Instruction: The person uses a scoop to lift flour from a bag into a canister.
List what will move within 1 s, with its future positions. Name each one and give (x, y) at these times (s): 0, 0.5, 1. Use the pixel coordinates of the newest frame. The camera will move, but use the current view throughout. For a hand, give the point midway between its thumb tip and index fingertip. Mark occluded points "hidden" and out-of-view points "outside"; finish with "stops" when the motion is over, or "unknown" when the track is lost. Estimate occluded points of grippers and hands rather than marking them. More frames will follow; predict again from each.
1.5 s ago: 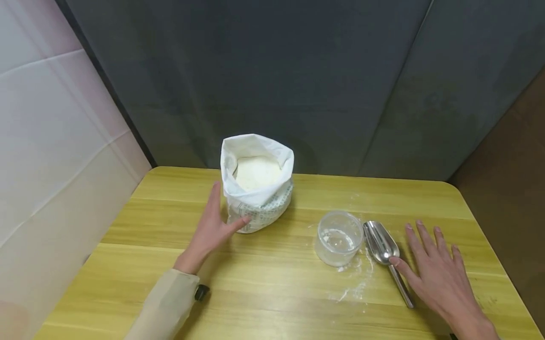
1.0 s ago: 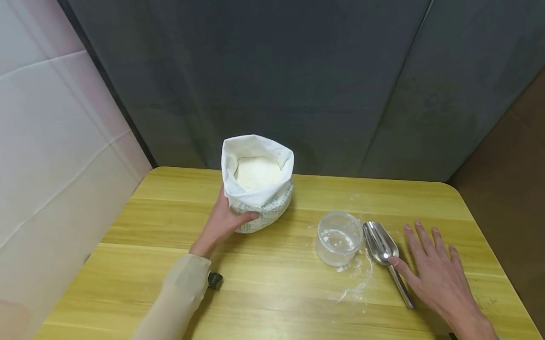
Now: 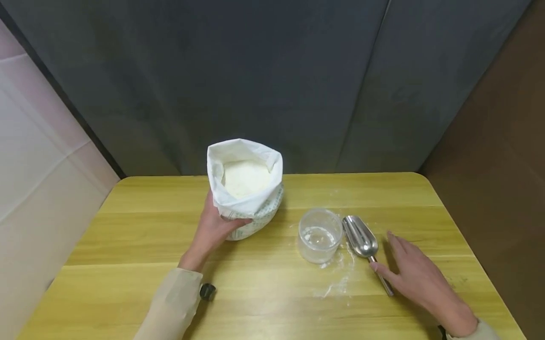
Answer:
right hand: (366, 246) (357, 262) (365, 263)

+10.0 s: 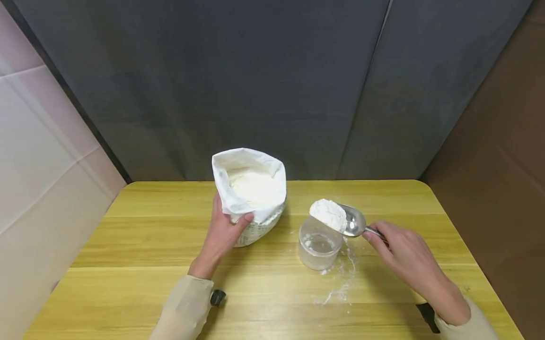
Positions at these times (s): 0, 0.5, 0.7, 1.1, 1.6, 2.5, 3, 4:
metal scoop: (349, 221) (356, 228) (356, 230) (353, 233) (349, 233) (346, 231) stops

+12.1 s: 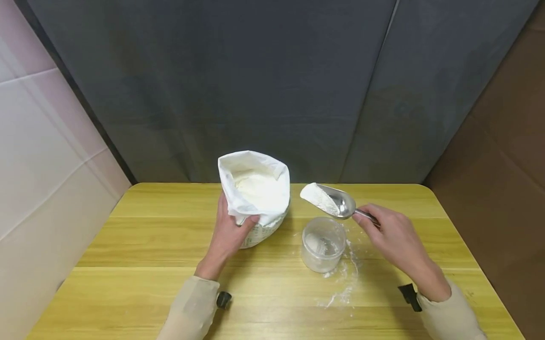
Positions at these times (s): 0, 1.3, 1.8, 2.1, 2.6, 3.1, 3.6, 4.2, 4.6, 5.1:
metal scoop: (338, 204) (360, 227) (356, 231) (355, 233) (353, 233) (349, 233) (349, 231) (351, 231) (353, 226) (338, 212)
right hand: (341, 216) (365, 237) (361, 238) (361, 240) (359, 239) (357, 240) (355, 236) (357, 239) (359, 236) (346, 227)

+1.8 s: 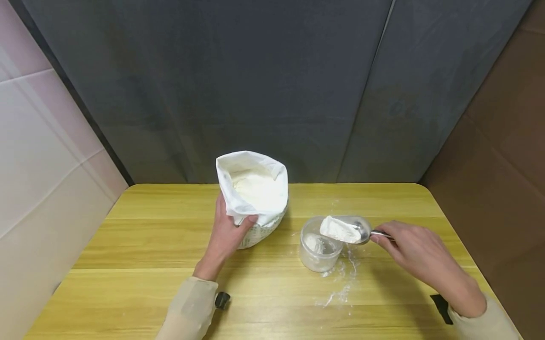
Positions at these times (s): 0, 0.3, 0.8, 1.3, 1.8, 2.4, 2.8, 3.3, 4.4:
metal scoop: (354, 230) (353, 232) (351, 232) (347, 232) (347, 230) (349, 230) (350, 225) (336, 211) (298, 197)
right hand: (359, 237) (358, 239) (357, 238) (355, 239) (352, 235) (355, 238) (357, 235) (344, 226) (308, 210)

